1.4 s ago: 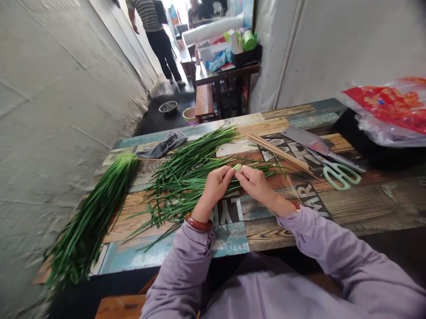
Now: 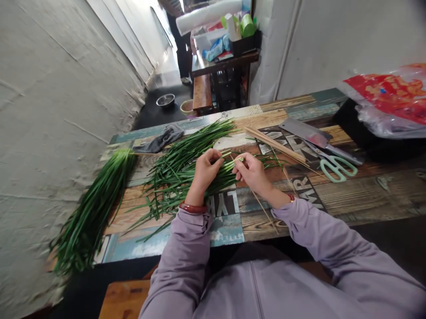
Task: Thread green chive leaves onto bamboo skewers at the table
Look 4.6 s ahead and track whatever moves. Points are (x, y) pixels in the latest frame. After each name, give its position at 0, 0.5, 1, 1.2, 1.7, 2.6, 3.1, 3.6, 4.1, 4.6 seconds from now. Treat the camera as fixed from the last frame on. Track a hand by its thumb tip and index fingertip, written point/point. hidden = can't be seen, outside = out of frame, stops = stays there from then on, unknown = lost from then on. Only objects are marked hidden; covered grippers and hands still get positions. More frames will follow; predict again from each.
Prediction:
small bunch of green chives: (186, 186) (188, 194) (187, 195) (187, 194) (186, 194) stops
left hand: (223, 160)/(223, 158) (228, 161)/(229, 162) (228, 161)/(230, 164) (227, 160)/(229, 164) (228, 161)/(229, 163) (228, 162)/(230, 164) (229, 164)/(230, 167) (231, 166)/(231, 171) (232, 165)/(234, 173) (233, 167)/(237, 173)
right hand: (234, 160)/(235, 163) (234, 164)/(232, 164) (235, 164)/(233, 163) (234, 164)/(231, 163) (233, 165)/(231, 163) (234, 165)/(231, 163) (234, 166)/(232, 155) unknown

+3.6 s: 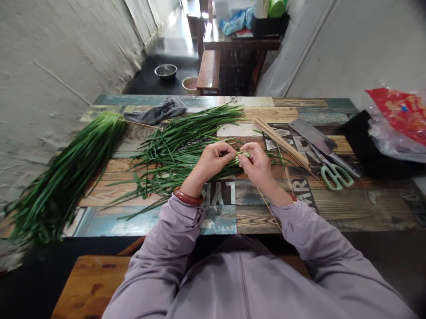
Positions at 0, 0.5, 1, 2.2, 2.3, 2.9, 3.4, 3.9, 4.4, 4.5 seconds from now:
left hand: (236, 155)/(236, 160) (238, 153)/(237, 162) (238, 156)/(241, 163) (232, 146)/(232, 146) (234, 146)/(234, 148) (236, 147)/(236, 150) stops

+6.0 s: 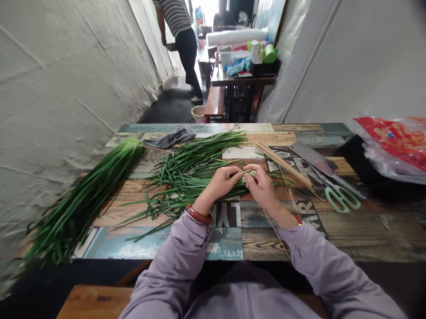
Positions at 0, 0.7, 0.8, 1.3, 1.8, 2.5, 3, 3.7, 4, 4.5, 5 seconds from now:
small bunch of green chives: (190, 192) (190, 193) (191, 194) (189, 192) (212, 185) (210, 188) (203, 189) (210, 189) (209, 188) (207, 190) (212, 191)
left hand: (244, 174)/(244, 181) (243, 175)/(243, 181) (244, 175)/(242, 182) (242, 174)/(243, 179) (227, 149)/(227, 147) (209, 151)/(209, 143) (210, 161)/(209, 146) (219, 151)/(219, 152) (219, 153)/(220, 154) (221, 160)/(226, 151) (230, 162)/(233, 162)

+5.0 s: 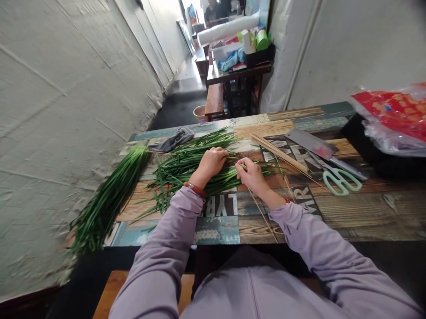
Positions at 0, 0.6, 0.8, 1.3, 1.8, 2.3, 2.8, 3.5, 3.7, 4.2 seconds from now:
small bunch of green chives: (209, 185) (210, 184) (208, 184) (190, 188) (195, 191) stops
left hand: (225, 158)/(228, 157) (224, 155)/(225, 157) (223, 156)/(225, 156) (231, 161)/(235, 163) (229, 164)/(236, 164) (229, 164)/(233, 166) stops

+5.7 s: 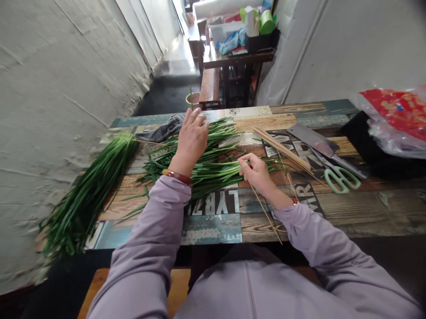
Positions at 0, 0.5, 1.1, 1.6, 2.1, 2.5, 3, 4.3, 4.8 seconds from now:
bamboo skewer: (260, 200) (261, 204) (262, 201) (262, 203) (262, 202) (261, 200) (262, 199) (263, 200) (262, 189)
small bunch of green chives: (200, 180) (209, 178) (192, 184) (194, 187) (193, 188) (193, 188) (193, 187) (190, 186) (187, 175)
left hand: (210, 131)/(214, 133) (224, 147)/(223, 153) (233, 157)/(235, 159) (230, 159)/(234, 161) (231, 160)/(236, 162) (231, 160)/(236, 162) (232, 160)/(237, 163) (238, 162)/(240, 165) (235, 153)/(231, 162)
right hand: (239, 160)/(239, 163) (238, 160)/(238, 163) (239, 161)/(237, 162) (239, 163)/(238, 161) (238, 162)/(239, 162) (238, 163)/(239, 164) (238, 162)/(238, 162) (239, 161)/(241, 158) (251, 151)/(243, 152)

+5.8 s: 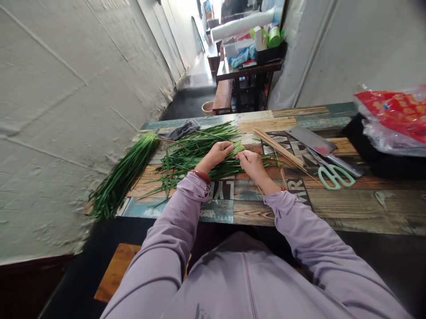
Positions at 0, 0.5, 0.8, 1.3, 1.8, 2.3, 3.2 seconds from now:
bamboo skewer: (257, 184) (258, 185) (258, 186) (251, 181) (251, 180) (247, 180) (246, 180)
small bunch of green chives: (193, 169) (193, 169) (192, 168) (195, 171) (199, 170) (198, 169) (206, 168)
left hand: (235, 147)/(228, 153) (235, 147)/(227, 154) (236, 148)/(228, 155) (240, 153)/(237, 155) (228, 157)/(225, 160) (199, 147)/(195, 154) (208, 152)/(207, 156)

